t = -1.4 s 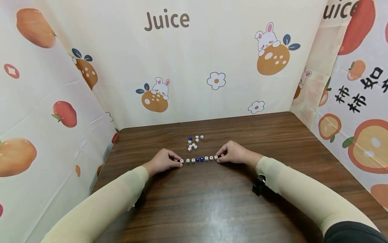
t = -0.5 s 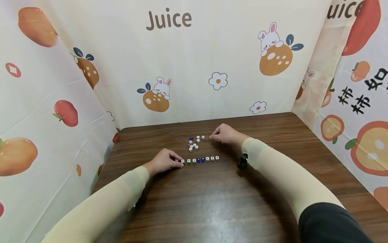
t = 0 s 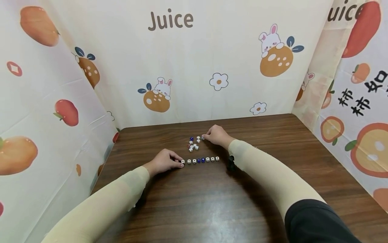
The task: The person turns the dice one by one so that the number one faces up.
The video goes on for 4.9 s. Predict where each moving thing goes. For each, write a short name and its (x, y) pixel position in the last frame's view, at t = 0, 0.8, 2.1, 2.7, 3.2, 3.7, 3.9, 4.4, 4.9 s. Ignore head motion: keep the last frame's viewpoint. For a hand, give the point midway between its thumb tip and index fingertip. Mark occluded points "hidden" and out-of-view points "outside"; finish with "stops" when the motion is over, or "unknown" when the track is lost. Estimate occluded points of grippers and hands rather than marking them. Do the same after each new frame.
white die: (203, 138) (204, 140) (217, 145) (223, 154) (223, 158) (221, 157) stops
right hand: (205, 140) (204, 142) (218, 149) (224, 158) (224, 162) (223, 160) stops

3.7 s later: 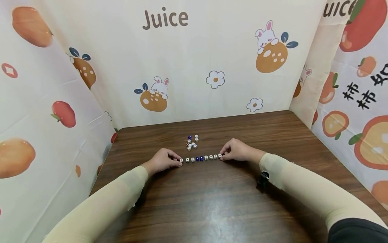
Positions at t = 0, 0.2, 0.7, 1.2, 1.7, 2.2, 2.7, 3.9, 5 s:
white die: (195, 146) (195, 146) (195, 146) (195, 146) (195, 146) (195, 146) (195, 146) (196, 145) (206, 144)
right hand: (222, 160) (222, 160) (223, 158) (223, 157) (218, 148) (206, 144) (198, 144) (197, 149) (207, 147)

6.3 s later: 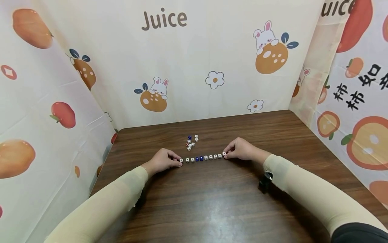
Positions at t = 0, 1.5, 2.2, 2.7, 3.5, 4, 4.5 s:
right hand: (225, 158) (223, 151) (202, 147) (196, 146) (194, 147) (192, 143) (195, 147)

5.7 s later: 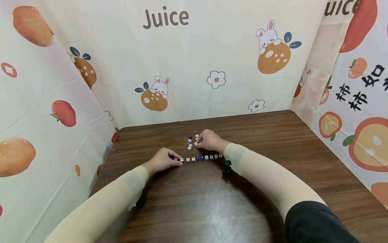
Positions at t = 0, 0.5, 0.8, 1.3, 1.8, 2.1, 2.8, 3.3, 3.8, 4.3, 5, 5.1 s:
white die: (196, 144) (207, 141) (217, 140) (229, 143) (230, 153) (230, 154) (229, 154) (229, 154) (230, 155) (230, 155) hidden hidden
right hand: (196, 146) (207, 144) (217, 143) (229, 146) (232, 156) (232, 158) (232, 158) (232, 158) (232, 156) (217, 144) (200, 140) (199, 140)

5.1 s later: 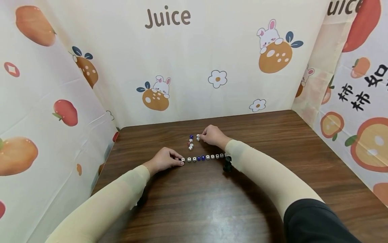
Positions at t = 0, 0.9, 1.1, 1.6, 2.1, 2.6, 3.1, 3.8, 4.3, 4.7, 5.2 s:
white die: (198, 138) (198, 140) (198, 140) (198, 142) (198, 142) (198, 143) (197, 144) (194, 148) (189, 153) stops
right hand: (201, 140) (199, 142) (198, 141) (197, 144) (198, 145) (199, 145) (198, 145) (195, 151) (190, 156) stops

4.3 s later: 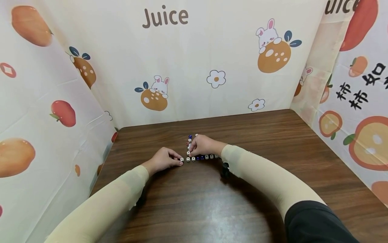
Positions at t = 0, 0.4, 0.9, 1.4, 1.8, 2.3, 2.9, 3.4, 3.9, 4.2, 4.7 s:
right hand: (189, 156) (189, 157) (189, 156) (197, 141) (201, 136) (197, 138) (198, 139) (196, 138) (199, 142) (197, 140) (198, 143)

